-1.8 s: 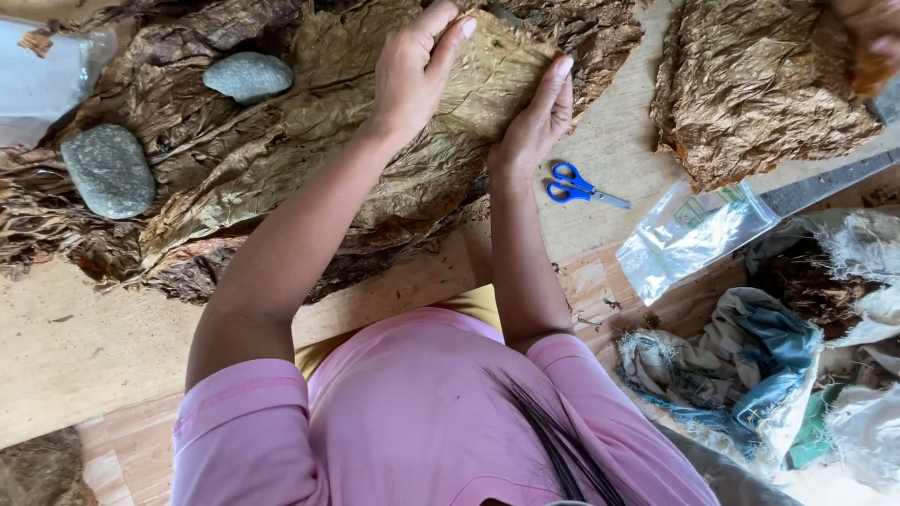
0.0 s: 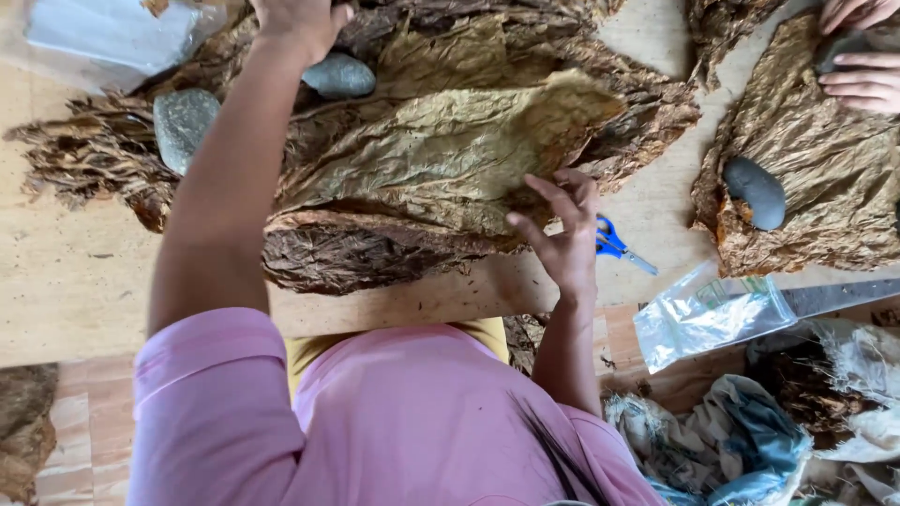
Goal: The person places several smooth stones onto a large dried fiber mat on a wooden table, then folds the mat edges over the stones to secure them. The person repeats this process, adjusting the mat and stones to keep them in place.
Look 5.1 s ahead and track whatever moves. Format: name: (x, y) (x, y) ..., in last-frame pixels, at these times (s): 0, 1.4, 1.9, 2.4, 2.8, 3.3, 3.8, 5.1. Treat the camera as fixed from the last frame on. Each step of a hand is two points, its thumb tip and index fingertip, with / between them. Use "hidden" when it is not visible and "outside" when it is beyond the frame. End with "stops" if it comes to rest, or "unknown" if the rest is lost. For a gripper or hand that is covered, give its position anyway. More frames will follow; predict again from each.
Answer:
pale tan dried leaf: (443, 152) (428, 127) (655, 70) (468, 120) (461, 133) (451, 131) (445, 132) (369, 146)
left hand: (348, 8)/outside (315, 103)/(318, 105) unknown
right hand: (510, 218)/(530, 180) (470, 179)/(469, 166) (659, 132)/(717, 103) (409, 197)/(404, 177) (394, 234)/(381, 218) (281, 188)/(260, 129) (296, 231)/(263, 132) unknown

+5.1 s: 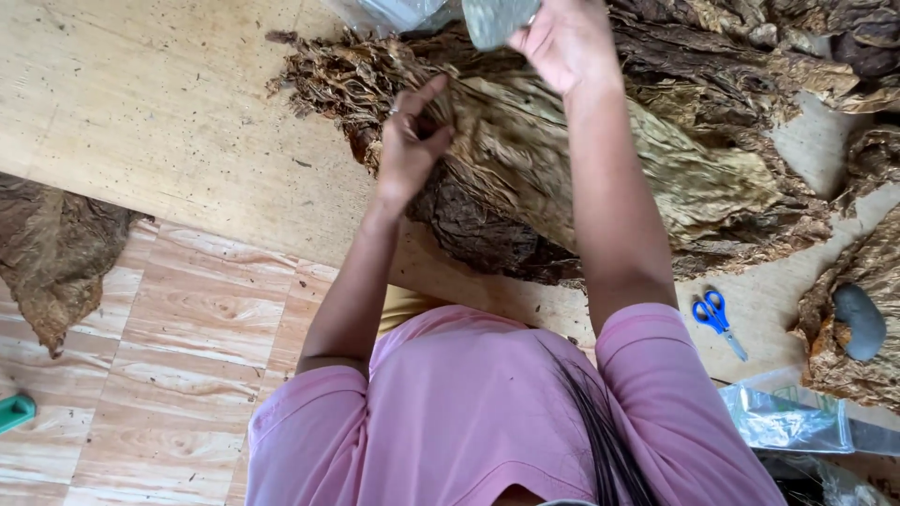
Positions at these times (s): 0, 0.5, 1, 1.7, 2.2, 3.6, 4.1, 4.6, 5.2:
large speckled gray stone: hidden (434, 90) (422, 99) (418, 100) (415, 86) stops
pale tan dried leaf: (555, 155) (600, 145) (590, 142) (586, 141) (594, 154) (552, 133) (580, 127) (583, 137) (586, 137)
left hand: (449, 135)/(444, 86) (417, 136)/(400, 63) (412, 140)/(404, 62) (379, 121)/(379, 56) (461, 164)/(482, 145) (495, 199)/(501, 194) (507, 143)/(531, 139) (562, 166)/(552, 159) (571, 172)/(567, 167)

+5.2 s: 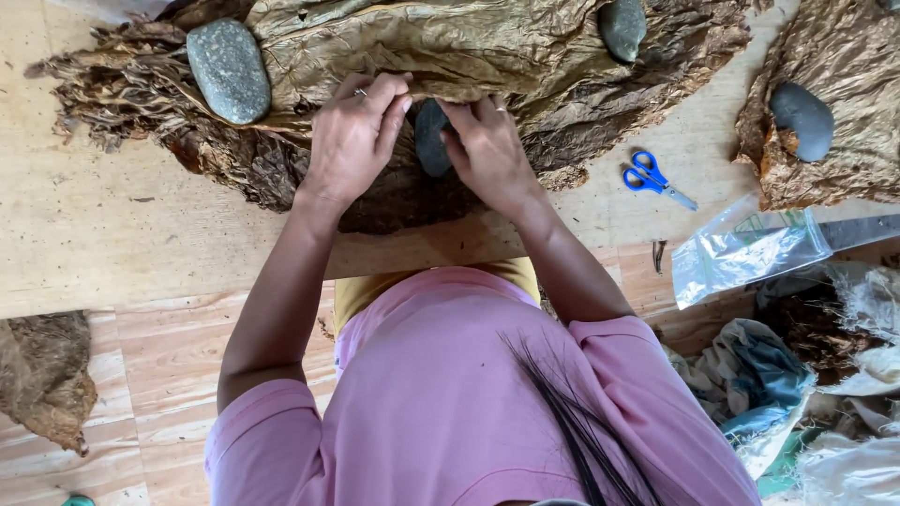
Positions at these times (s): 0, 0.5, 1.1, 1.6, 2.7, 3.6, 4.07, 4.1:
dark gray pointed stone: (432, 138) (450, 154) (432, 130) (433, 100) stops
pale tan dried leaf: (429, 42) (422, 55) (423, 44) (419, 42) (413, 38) (416, 49) (400, 46) (400, 46)
left hand: (403, 96)/(399, 91) (410, 121)/(403, 119) (427, 181)/(426, 178) outside outside outside outside outside
right hand: (434, 141)/(428, 95) (440, 176)/(459, 123) (424, 148)/(419, 85) outside unknown

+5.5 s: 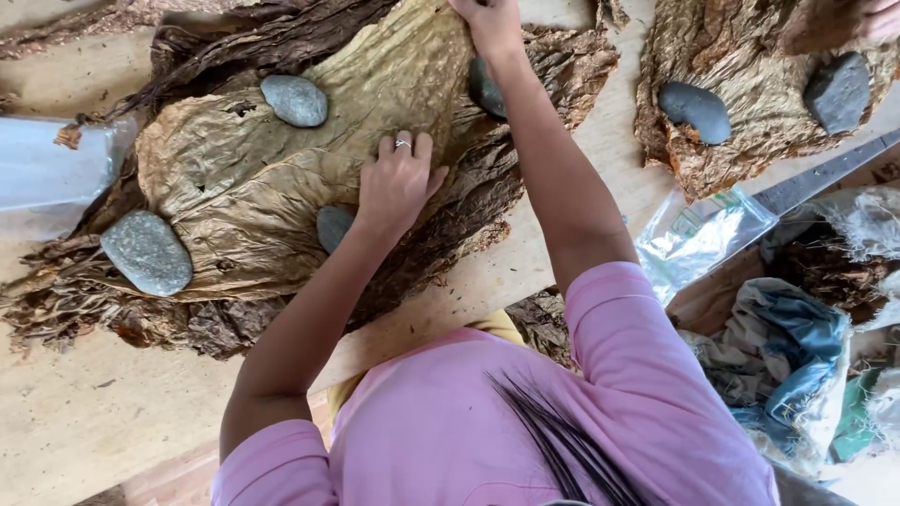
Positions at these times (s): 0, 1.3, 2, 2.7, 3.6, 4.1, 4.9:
greenish-gray angular stone: (485, 89) (485, 89) (509, 62) (443, 68) (454, 66) (446, 74) (446, 74)
pale tan dried leaf: (309, 162) (291, 170) (282, 175) (297, 173) stops
brown wrinkled dried leaf: hidden hidden hidden hidden (295, 30) (290, 26) (288, 126)
left hand: (437, 163)/(419, 147) (459, 130)/(448, 53) (454, 133)/(445, 67) (455, 133)/(415, 41) unknown
right hand: outside (495, 55)/(499, 51) (492, 91)/(528, 52) (435, 96)/(458, 55) (439, 90)/(473, 38) (396, 102)/(422, 41) (322, 164)/(314, 175)

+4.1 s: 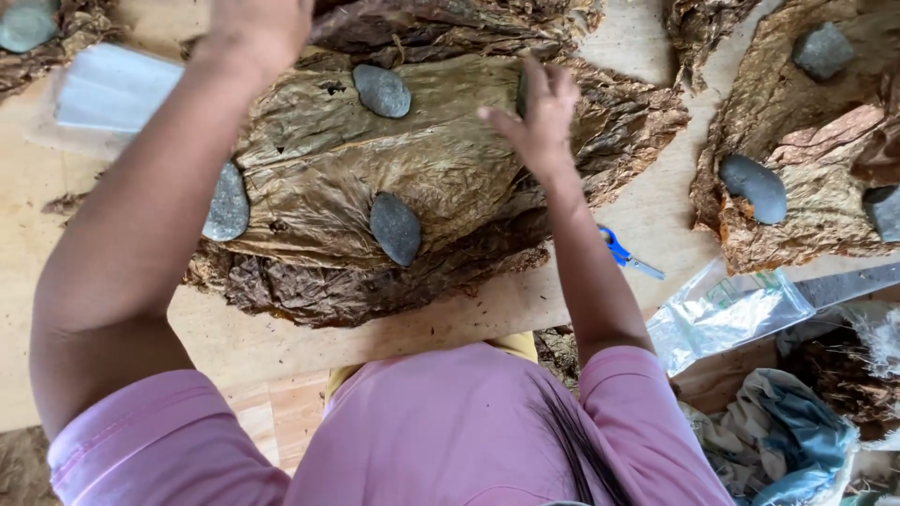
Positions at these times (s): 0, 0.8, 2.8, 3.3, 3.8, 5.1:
brown wrinkled dried leaf: (394, 21) (367, 112) (348, 172) (390, 174) (425, 168) (449, 202)
left hand: (318, 12)/(316, 22) (244, 94)/(237, 110) unknown
right hand: (479, 113)/(518, 62) (400, 155)/(387, 163) (429, 204)/(431, 189) (489, 127)/(509, 103) (561, 118)/(572, 113) (688, 172)/(684, 169)

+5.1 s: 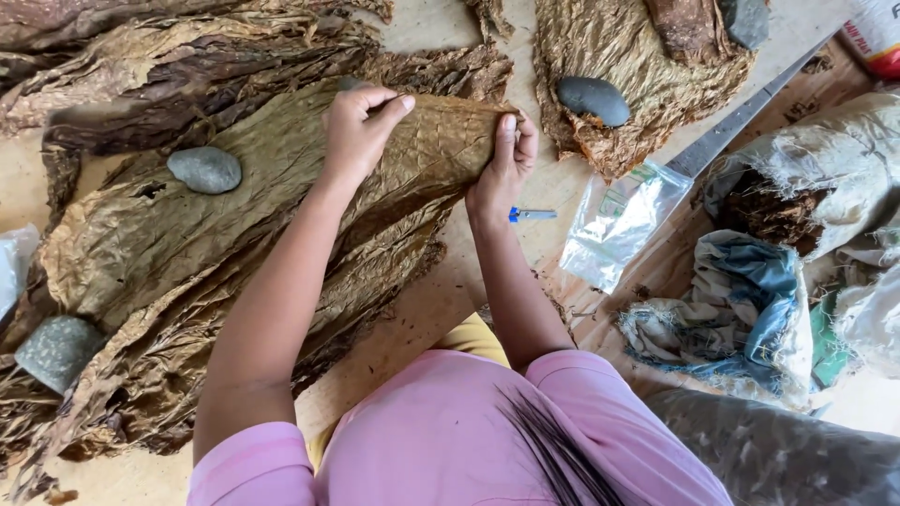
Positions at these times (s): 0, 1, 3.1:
brown wrinkled dried leaf: (337, 239) (344, 229) (292, 174)
left hand: (413, 103)/(412, 112) (412, 56)/(399, 60) unknown
right hand: (508, 122)/(505, 120) (478, 122)/(481, 123) (441, 208)/(433, 193)

